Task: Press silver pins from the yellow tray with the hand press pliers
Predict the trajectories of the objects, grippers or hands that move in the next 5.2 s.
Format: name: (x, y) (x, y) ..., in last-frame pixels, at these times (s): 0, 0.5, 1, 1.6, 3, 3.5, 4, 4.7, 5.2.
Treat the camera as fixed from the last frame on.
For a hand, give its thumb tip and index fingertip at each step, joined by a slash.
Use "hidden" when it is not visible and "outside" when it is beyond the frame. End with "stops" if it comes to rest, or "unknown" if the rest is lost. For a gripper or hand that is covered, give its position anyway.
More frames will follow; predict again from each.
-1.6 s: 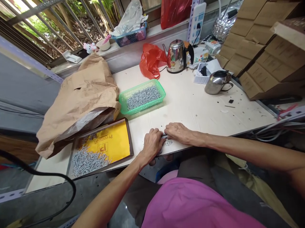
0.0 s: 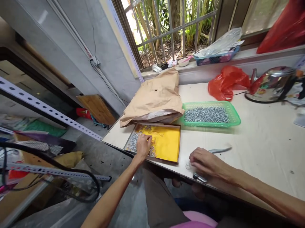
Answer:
silver hand press pliers: (206, 165) (208, 167) (208, 167) (209, 162) (211, 161) (209, 160) (211, 161) (221, 162) (221, 161)
small silver pin: hidden hidden hidden (171, 144) (200, 166) (201, 167) (204, 167) hidden hidden
left hand: (151, 137)/(152, 137) (148, 129)/(147, 129) (151, 138)/(153, 140) (173, 144)/(171, 146) (205, 169)/(198, 171) (205, 169)/(197, 171) (205, 165)/(201, 165) (221, 167)/(220, 161) (222, 167)/(224, 158)
right hand: (193, 162)/(193, 164) (211, 119)/(209, 114) (224, 153)/(218, 150) (223, 174)/(217, 167) (222, 172)/(219, 154) (222, 173)/(214, 149) (224, 169)/(215, 150) (227, 168)/(229, 164) (228, 168)/(227, 157)

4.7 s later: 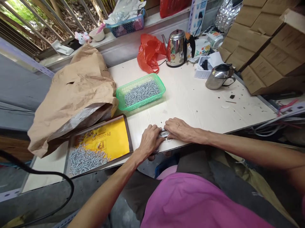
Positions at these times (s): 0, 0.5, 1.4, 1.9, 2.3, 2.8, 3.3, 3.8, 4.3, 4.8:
silver hand press pliers: (163, 134) (162, 134) (154, 138) (153, 148) (153, 148) (154, 140) (155, 137) stops
small silver pin: hidden hidden hidden hidden hidden (134, 148) (152, 147) stops
left hand: (164, 137)/(163, 133) (164, 138)/(163, 130) (178, 152)/(175, 143) (126, 148)/(128, 142) (98, 150)/(101, 152) (134, 149)/(134, 148) (154, 146)/(150, 151) stops
right hand: (168, 136)/(168, 132) (167, 136)/(165, 127) (147, 153)/(150, 153) (133, 93)/(132, 89) (156, 128)/(152, 127) (164, 141)/(162, 140) (164, 134)/(164, 134) (165, 134)/(165, 134) (165, 140)/(157, 121) (165, 137)/(161, 124)

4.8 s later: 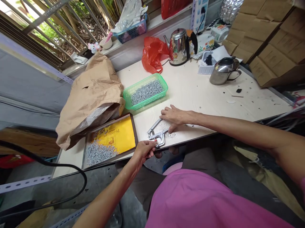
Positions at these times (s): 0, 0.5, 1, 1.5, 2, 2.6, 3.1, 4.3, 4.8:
silver hand press pliers: (159, 132) (164, 130) (166, 129) (166, 129) (155, 135) (157, 133) hidden (149, 143) (149, 143)
small silver pin: hidden hidden hidden hidden hidden hidden hidden (113, 141) (110, 147)
left hand: (159, 141)/(155, 147) (166, 136)/(162, 125) (169, 135)/(163, 124) (168, 131)/(165, 129) (178, 142)/(176, 132) (188, 150)/(181, 134) unknown
right hand: (168, 132)/(164, 120) (169, 132)/(166, 124) (172, 132)/(166, 122) (169, 129)/(172, 129) (168, 122)/(168, 121) (152, 148)/(155, 149) (140, 148)/(135, 150) (112, 140)/(114, 139) (109, 145)/(113, 146)

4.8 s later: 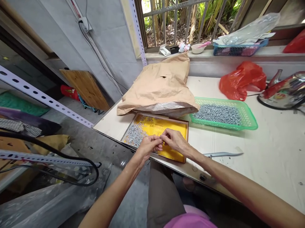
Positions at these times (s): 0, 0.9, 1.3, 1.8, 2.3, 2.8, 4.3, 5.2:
silver hand press pliers: (213, 167) (221, 165) (223, 164) (222, 163) (225, 165) (219, 163) (219, 161) (227, 173)
small silver pin: (161, 138) (208, 165) (211, 168) (212, 172) (213, 171) (211, 171) hidden hidden
left hand: (165, 140)/(163, 141) (211, 165)/(206, 166) (214, 170)/(206, 171) (216, 174)/(207, 175) (216, 175)/(207, 175) (217, 175)/(208, 175) (238, 186)/(240, 173) (169, 130)/(169, 130)
right hand: (161, 136)/(163, 140) (238, 179)/(232, 176) (243, 179)/(240, 180) (242, 175)/(240, 177) (242, 178)/(239, 172) (231, 176)/(226, 150) (234, 157)/(231, 155) (212, 151)/(207, 152)

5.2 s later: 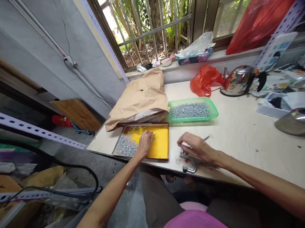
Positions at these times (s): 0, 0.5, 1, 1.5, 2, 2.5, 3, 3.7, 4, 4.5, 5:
silver hand press pliers: (194, 158) (194, 153) (195, 153) (195, 154) (196, 154) (195, 154) (202, 153) (205, 154) (206, 152) (195, 150) (194, 155)
small silver pin: (153, 134) (164, 137) (188, 159) (187, 162) (187, 161) (187, 162) hidden hidden hidden hidden hidden
left hand: (153, 135)/(154, 135) (166, 139)/(165, 140) (189, 158)/(187, 161) (190, 161)/(183, 166) (189, 162)/(185, 165) (188, 161)/(184, 165) (199, 161)/(198, 151) (203, 158)/(202, 154) (204, 157)/(203, 148) (221, 175)/(219, 161) (160, 147)/(163, 146)
right hand: (181, 144)/(179, 146) (201, 145)/(197, 143) (211, 164)/(209, 162) (212, 164)/(209, 162) (209, 163)/(207, 159) (205, 163)/(201, 141) (206, 162)/(206, 151) (209, 158)/(208, 157) (209, 156)/(208, 151) (203, 141)/(200, 142) (181, 148)/(180, 150)

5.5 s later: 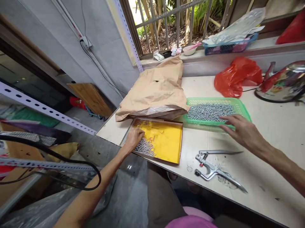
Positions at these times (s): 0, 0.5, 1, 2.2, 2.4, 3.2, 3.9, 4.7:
silver hand press pliers: (213, 167) (213, 167) (217, 162) (226, 166) (225, 166) (240, 167) (223, 167) (224, 181)
small silver pin: hidden hidden (199, 159) (212, 172) (210, 171) hidden hidden (210, 140)
left hand: (144, 133)/(145, 134) (146, 139)/(146, 143) (201, 161)/(197, 161) (217, 174)/(208, 177) (213, 172)/(206, 176) (231, 168)/(228, 164) (246, 196)/(249, 186) (151, 142)/(153, 142)
right hand: (221, 125)/(217, 117) (233, 168)/(225, 161) (234, 177)/(229, 173) (233, 177)/(228, 146) (233, 175)/(232, 155) (236, 166)/(235, 164) (238, 154)/(236, 153) (215, 143)/(211, 144)

